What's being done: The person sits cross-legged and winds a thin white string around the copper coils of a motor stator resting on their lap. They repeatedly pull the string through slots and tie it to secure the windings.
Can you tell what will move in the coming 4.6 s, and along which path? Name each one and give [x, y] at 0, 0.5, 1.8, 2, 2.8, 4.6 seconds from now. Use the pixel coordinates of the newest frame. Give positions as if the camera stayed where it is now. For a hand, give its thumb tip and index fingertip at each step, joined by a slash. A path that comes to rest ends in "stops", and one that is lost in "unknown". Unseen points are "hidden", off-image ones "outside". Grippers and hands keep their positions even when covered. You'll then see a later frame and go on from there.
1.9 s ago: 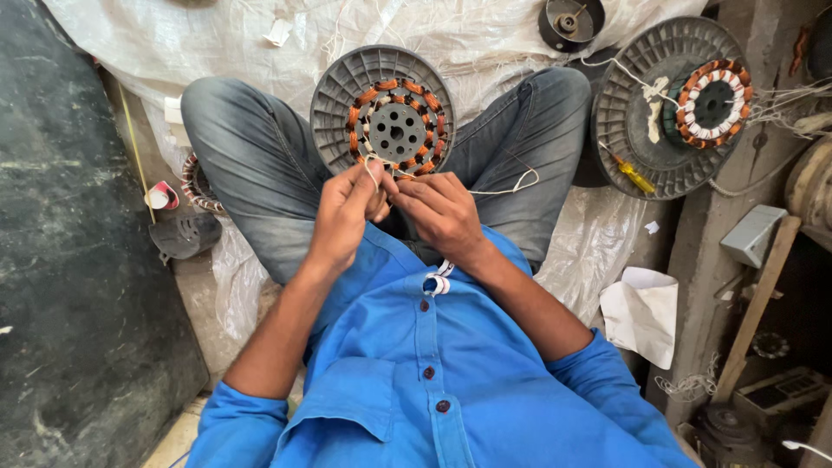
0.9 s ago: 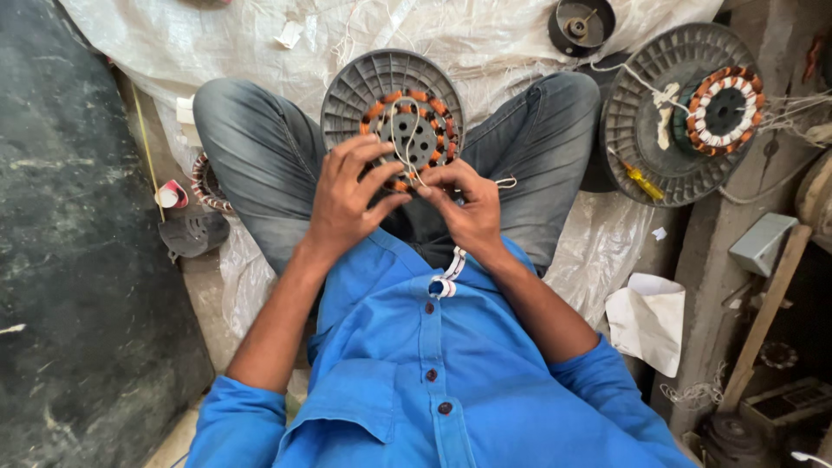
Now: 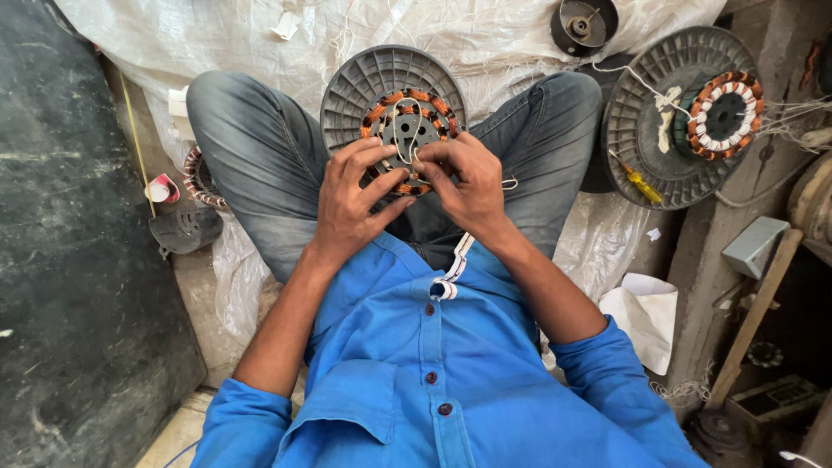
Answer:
thin white string: [411, 146] [409, 139] [487, 191] [454, 186] [413, 215] [572, 257]
left hand: [412, 201]/[402, 173] [413, 198]/[405, 173] [415, 199]/[409, 171] [415, 202]/[410, 173] [400, 206]/[404, 178] [446, 256]/[441, 245]
right hand: [420, 163]/[423, 154] [412, 155]/[414, 147] [604, 202]/[629, 169] [454, 211]/[464, 182] [415, 236]/[404, 221] [821, 223]/[812, 224]

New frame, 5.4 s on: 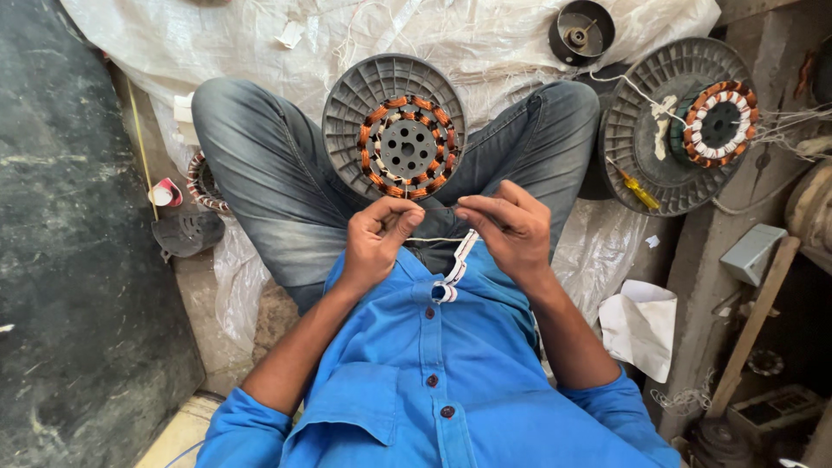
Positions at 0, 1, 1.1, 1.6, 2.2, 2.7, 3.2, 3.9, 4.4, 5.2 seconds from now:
thin white string: [435, 239] [439, 230] [439, 231] [440, 231] [438, 222] [438, 222] [439, 224] [439, 218] [405, 225] [386, 200]
left hand: [417, 216]/[419, 215] [412, 216]/[410, 219] [411, 216]/[410, 220] [411, 225]/[405, 225] [415, 223]/[411, 222] [416, 224]/[411, 224] [415, 229]/[410, 227] [416, 204]/[412, 187] [426, 226]/[427, 217] [411, 228]/[422, 230]
right hand: [458, 215]/[463, 199] [448, 163]/[456, 162] [450, 160]/[458, 160] [444, 143]/[450, 141] [445, 152]/[449, 150] [446, 154]/[452, 152] [439, 158]/[448, 154] [415, 138]/[421, 131] [397, 282]/[388, 261] [535, 188]/[533, 181]

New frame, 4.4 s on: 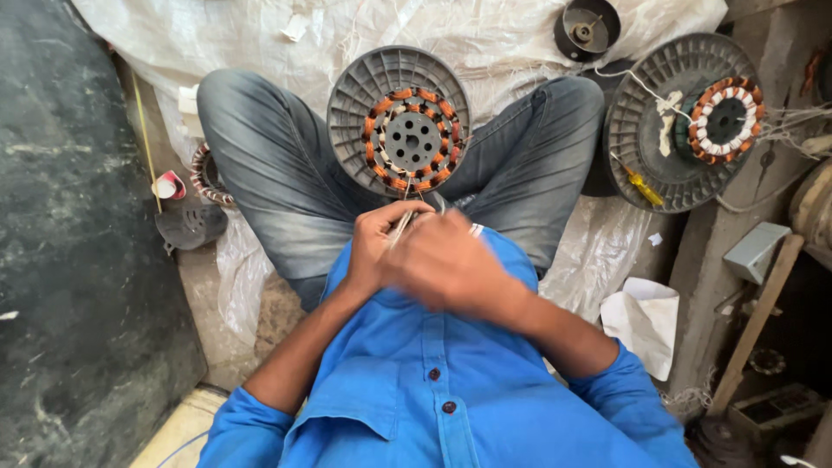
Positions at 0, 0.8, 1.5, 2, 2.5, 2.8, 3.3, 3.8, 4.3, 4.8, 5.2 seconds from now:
thin white string: [406, 221] [386, 196] [389, 195] [402, 158] [407, 135] [404, 131] [403, 134] [419, 161] [438, 201] [501, 192] [419, 207]
left hand: [427, 222]/[427, 213] [412, 224]/[423, 226] [397, 189]/[410, 216] [387, 116]/[385, 106] [405, 189]/[404, 168] [405, 188]/[402, 171] [405, 191]/[410, 170] [403, 190]/[411, 170] [404, 189]/[410, 171] [400, 188]/[405, 171] [407, 193]/[406, 170]
right hand: [398, 277]/[389, 256] [536, 184]/[533, 177] [416, 216]/[407, 191] [421, 205]/[426, 197] [420, 166]/[430, 162] [410, 154]/[422, 150] [414, 155]/[424, 151] [444, 196]/[457, 155] [493, 248]/[488, 243] [607, 232]/[628, 203] [424, 221]/[417, 208]

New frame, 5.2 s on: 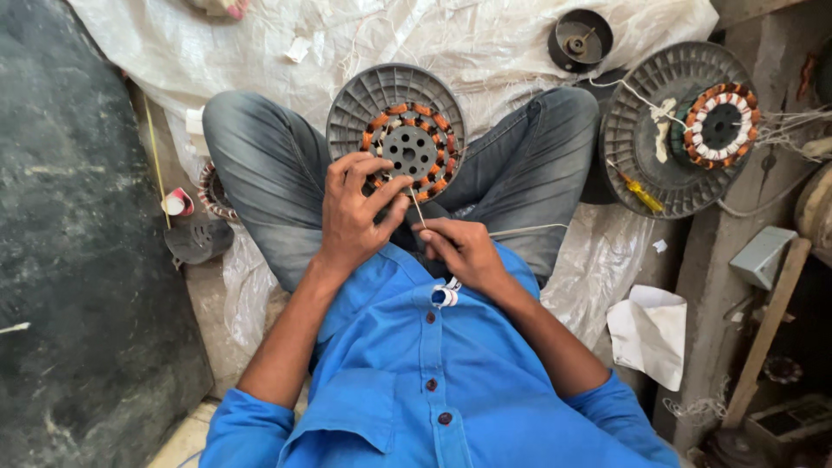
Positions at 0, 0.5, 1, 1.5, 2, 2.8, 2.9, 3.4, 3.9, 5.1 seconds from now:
thin white string: [420, 214] [413, 221] [476, 253] [563, 281] [477, 259] [458, 234] [459, 232] [438, 245] [437, 247] [431, 225]
left hand: [407, 200]/[406, 178] [406, 212]/[408, 183] [439, 272]/[448, 259] [447, 269]/[447, 256] [433, 242]/[432, 225] [438, 247]/[441, 230] [442, 249]/[445, 229] [417, 228]/[425, 220] [411, 225]/[414, 218] [395, 210]/[389, 194]
right hand: [425, 228]/[419, 215] [417, 241]/[406, 232] [502, 255]/[501, 246] [708, 277]/[704, 281] [511, 230]/[500, 213] [495, 267]/[485, 211] [470, 268]/[462, 218] [455, 224]/[454, 212] [453, 183]/[458, 176] [421, 160]/[425, 153]

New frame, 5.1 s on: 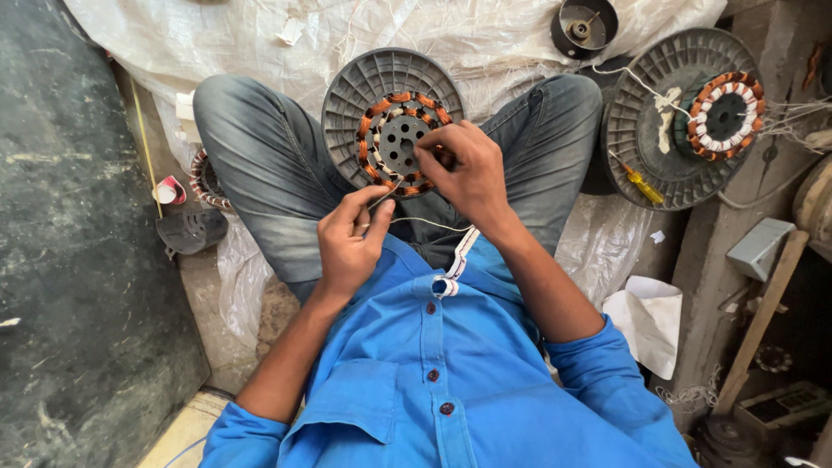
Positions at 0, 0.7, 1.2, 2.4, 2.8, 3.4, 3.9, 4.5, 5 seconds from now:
thin white string: [429, 221] [433, 219] [436, 195] [406, 176] [407, 186] [464, 212] [459, 206] [521, 198] [501, 177]
left hand: [392, 205]/[386, 189] [403, 199]/[396, 170] [406, 201]/[404, 191] [420, 233]/[424, 225] [411, 233]/[418, 227] [423, 251]/[420, 241] [398, 246]/[403, 246] [424, 229]/[435, 228] [393, 192]/[412, 196]
right hand: [419, 155]/[423, 147] [426, 155]/[425, 144] [423, 165]/[420, 148] [415, 207]/[421, 184] [430, 222]/[431, 200] [518, 236]/[527, 199] [504, 228]/[501, 201] [725, 192]/[728, 178] [419, 219]/[417, 201]

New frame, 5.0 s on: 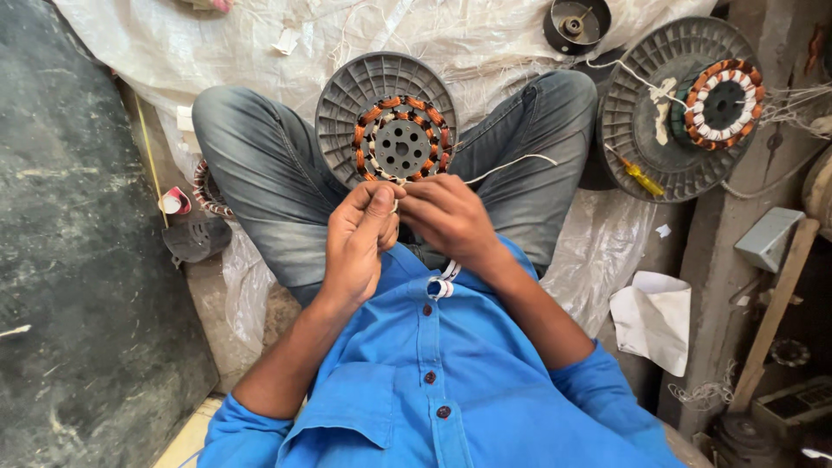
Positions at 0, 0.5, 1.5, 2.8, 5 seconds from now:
thin white string: [487, 173] [450, 182] [410, 162] [431, 194] hidden
left hand: [381, 192]/[399, 196] [410, 136]/[420, 139] [393, 192]/[391, 176] [404, 211]/[398, 177] [405, 210]/[393, 179]
right hand: [409, 219]/[406, 201] [413, 210]/[414, 202] [406, 185]/[415, 177] [438, 210]/[452, 171] unknown

